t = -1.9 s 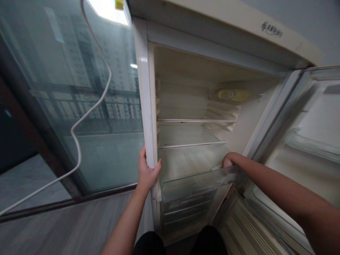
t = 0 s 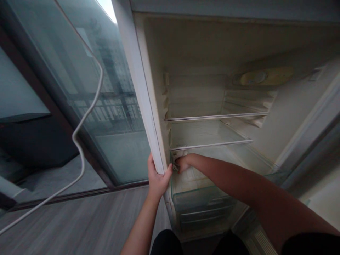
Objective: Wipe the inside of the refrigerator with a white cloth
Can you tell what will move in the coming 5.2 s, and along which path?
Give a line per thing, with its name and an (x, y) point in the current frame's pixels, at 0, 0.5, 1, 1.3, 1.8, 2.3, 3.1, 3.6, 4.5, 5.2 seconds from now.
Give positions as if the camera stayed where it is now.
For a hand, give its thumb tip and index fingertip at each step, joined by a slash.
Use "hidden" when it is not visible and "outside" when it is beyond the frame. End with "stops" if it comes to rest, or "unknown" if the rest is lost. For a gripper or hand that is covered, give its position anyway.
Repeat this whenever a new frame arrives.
white cloth: hidden (179, 158) (180, 158) (179, 158) (180, 157) (180, 158) (179, 157) (179, 157) (179, 158) (181, 168)

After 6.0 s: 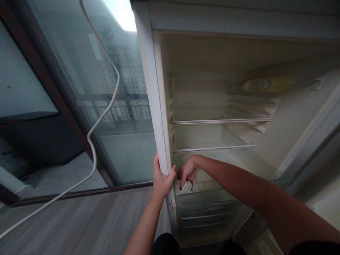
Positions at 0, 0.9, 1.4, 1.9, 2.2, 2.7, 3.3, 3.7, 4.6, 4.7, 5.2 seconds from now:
white cloth: (186, 186) (186, 187) (189, 186) (192, 190) (191, 189) (192, 190) (191, 189) (191, 189) (189, 192) (189, 193) (228, 187)
right hand: (182, 188)/(183, 188) (182, 189)/(184, 188) (190, 196)/(199, 188) (204, 192)/(204, 192) (204, 196)/(204, 192) (200, 201)/(203, 191) (199, 200)/(204, 191) (199, 200)/(203, 191) (196, 212)/(185, 202) (193, 211)/(184, 203) (224, 197)/(226, 197)

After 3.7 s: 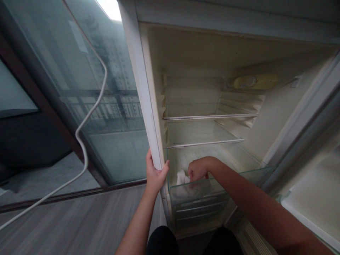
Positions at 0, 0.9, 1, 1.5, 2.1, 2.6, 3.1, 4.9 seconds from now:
white cloth: (184, 182) (182, 186) (182, 186) (219, 179) (224, 179) (181, 191) (192, 155) (165, 210)
right hand: (191, 192)/(196, 184) (189, 203)/(179, 195) (186, 202)/(178, 195) (215, 188)/(216, 188) (218, 186)/(223, 185) (173, 196)/(178, 192) (198, 168)/(197, 162) (180, 222)/(172, 211)

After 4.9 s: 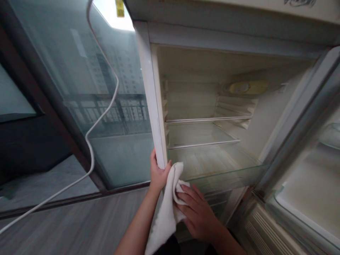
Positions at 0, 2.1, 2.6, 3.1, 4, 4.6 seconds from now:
white cloth: (169, 205) (246, 191) hidden hidden (217, 204) (208, 188)
clear plastic compartment flap: (218, 182) (218, 182) (218, 182) (218, 182) (217, 181) (213, 174)
right hand: (183, 216)/(175, 207) (230, 192)/(231, 189) unknown

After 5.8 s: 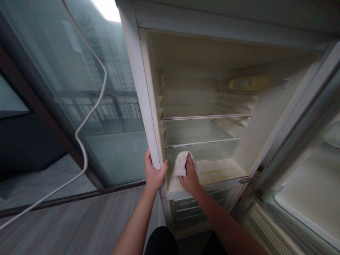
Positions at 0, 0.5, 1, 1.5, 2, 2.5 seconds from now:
white cloth: (182, 164) (184, 160) (226, 157) (213, 170) (194, 173) (175, 176)
right hand: (179, 172)/(179, 159) (187, 164)/(185, 160) (213, 158)/(216, 159) (217, 169)/(216, 168) unknown

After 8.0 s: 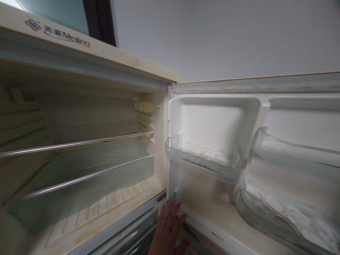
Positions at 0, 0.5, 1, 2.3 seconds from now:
white cloth: hidden hidden (180, 142) (169, 153)
upper refrigerator door: (260, 170) (267, 189) (263, 191) (262, 188)
left hand: (184, 235)/(185, 216) (185, 235)/(186, 224) (190, 238)/(187, 226) (187, 235)/(186, 226)

